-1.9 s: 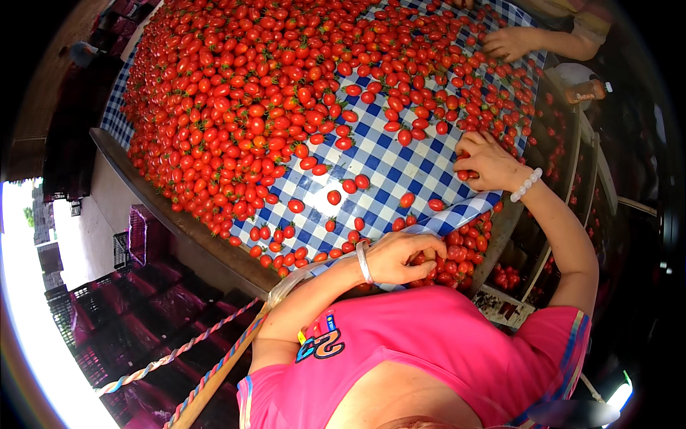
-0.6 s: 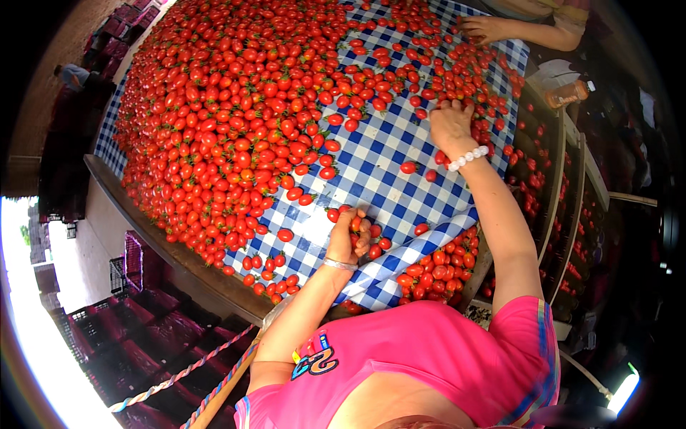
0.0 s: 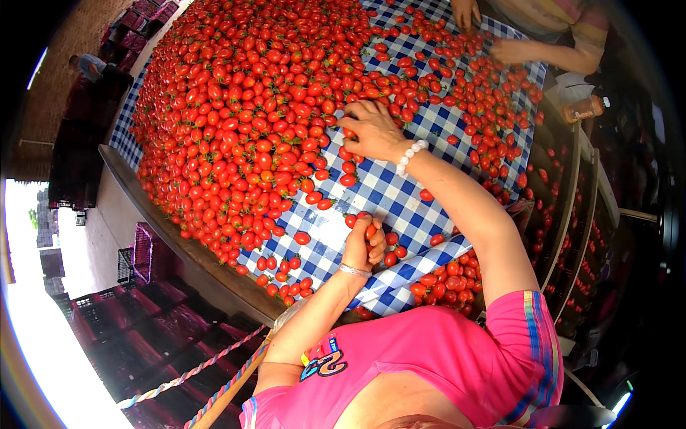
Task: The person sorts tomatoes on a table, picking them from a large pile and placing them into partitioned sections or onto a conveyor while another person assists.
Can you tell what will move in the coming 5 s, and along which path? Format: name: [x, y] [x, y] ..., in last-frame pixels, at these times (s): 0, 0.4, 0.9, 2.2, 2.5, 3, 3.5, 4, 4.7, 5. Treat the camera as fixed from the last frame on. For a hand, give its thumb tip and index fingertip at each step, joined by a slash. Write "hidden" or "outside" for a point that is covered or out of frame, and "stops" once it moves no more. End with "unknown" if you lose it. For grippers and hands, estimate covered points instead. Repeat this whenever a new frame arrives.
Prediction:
handful of cherry tomatoes: [371, 232] [367, 228] [343, 215] [389, 235] [369, 226] [379, 236] [361, 223] [362, 225] [381, 256] [382, 252]
left hand: [367, 214]/[377, 225] [359, 208]/[372, 213] [316, 195]/[333, 185] [386, 221]/[397, 225] [365, 210]/[377, 214] [373, 214]/[385, 218] [336, 198]/[358, 195] [356, 208]/[370, 208] [389, 241]/[403, 252] [385, 237]/[401, 245]
right hand: [351, 140]/[342, 124] [354, 118]/[340, 108] [314, 155]/[310, 148] [328, 138]/[320, 129] [311, 174]/[313, 166] [349, 158]/[343, 151] [338, 206]/[338, 200] [300, 175]/[297, 147] [406, 233]/[393, 221] [475, 193]/[471, 180]

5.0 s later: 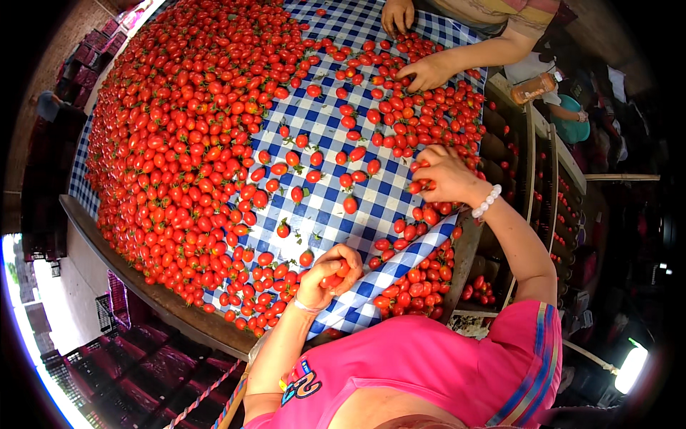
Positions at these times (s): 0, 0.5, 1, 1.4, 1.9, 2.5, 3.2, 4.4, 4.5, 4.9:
handful of cherry tomatoes: [336, 275] [332, 261] [320, 255] [318, 250] [299, 242] [300, 241] [314, 248] [280, 223] [287, 224] [325, 236]
left hand: [335, 260]/[354, 264] [328, 245]/[347, 241] [308, 235]/[334, 236] [299, 233]/[327, 231] [278, 233]/[297, 221] [277, 232]/[299, 221] [287, 237]/[314, 229] [256, 213]/[276, 196] [264, 211]/[285, 196] [300, 220]/[327, 207]
right hand: [427, 195]/[421, 183] [407, 116]/[405, 108] [277, 141]/[273, 134] [261, 130]/[264, 119] [284, 207]/[278, 201] [278, 122]/[276, 115] [286, 174]/[283, 163] [373, 224]/[369, 213] [388, 198]/[388, 188] [433, 149]/[437, 138]

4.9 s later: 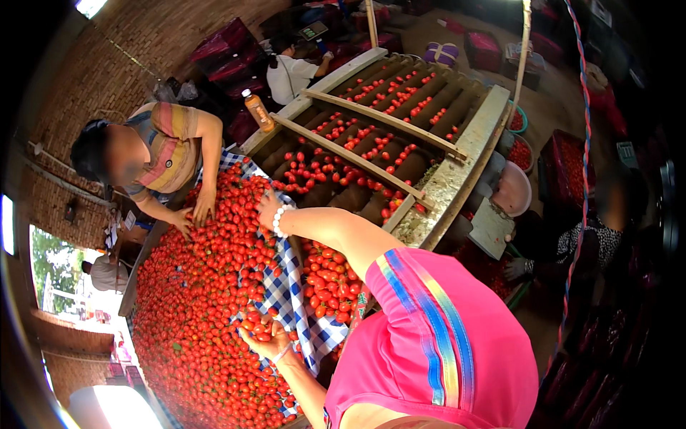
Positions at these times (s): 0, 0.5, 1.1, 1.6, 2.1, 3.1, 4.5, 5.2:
left hand: [237, 331]/[241, 315] [341, 291]/[325, 278] [296, 349]/[278, 344] [272, 335]/[266, 330] [264, 355]/[269, 346] [269, 343]/[275, 332] [276, 341]/[278, 333] [280, 342]/[282, 334]
right hand: [268, 225]/[265, 218] [271, 249]/[266, 246] [317, 369]/[309, 373] [270, 268]/[268, 268] [264, 340]/[257, 338] [260, 309]/[255, 305] [272, 211]/[261, 198] [241, 271]/[227, 261]

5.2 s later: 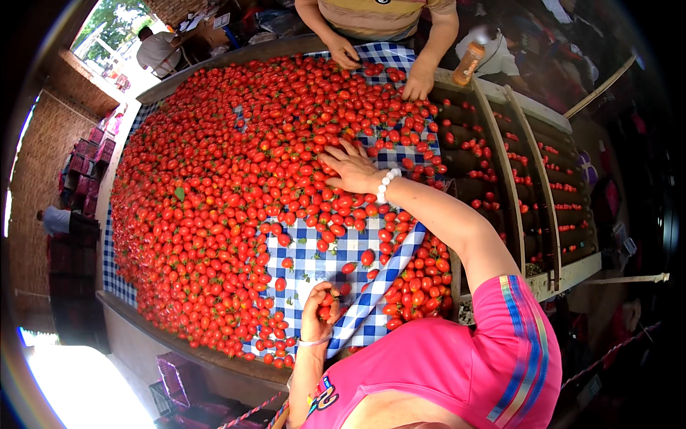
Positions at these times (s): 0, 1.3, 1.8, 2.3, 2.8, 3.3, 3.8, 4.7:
left hand: [320, 292]/[328, 285] [319, 291]/[326, 284] [317, 292]/[322, 285] [316, 291]/[322, 284] [299, 287]/[315, 280] [309, 289]/[322, 281] [312, 289]/[325, 282] [316, 288]/[327, 281]
right hand: [333, 175]/[327, 149] [424, 174]/[414, 166] [341, 213]/[329, 204] [326, 155]/[326, 157] [295, 255]/[289, 248] [344, 157]/[338, 142] [337, 195]/[327, 181] [329, 153]/[318, 141]

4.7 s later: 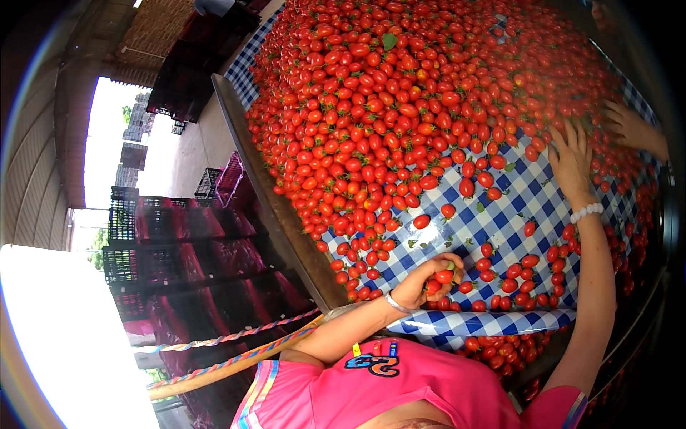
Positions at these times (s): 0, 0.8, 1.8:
handful of cherry tomatoes with stems: [439, 281] [434, 277] [426, 272]
left hand: [444, 262]/[459, 266] [438, 261]/[453, 264] [419, 249]/[434, 251]
right hand: [557, 150]/[557, 129] [596, 139]/[596, 131] [549, 164]/[552, 151]

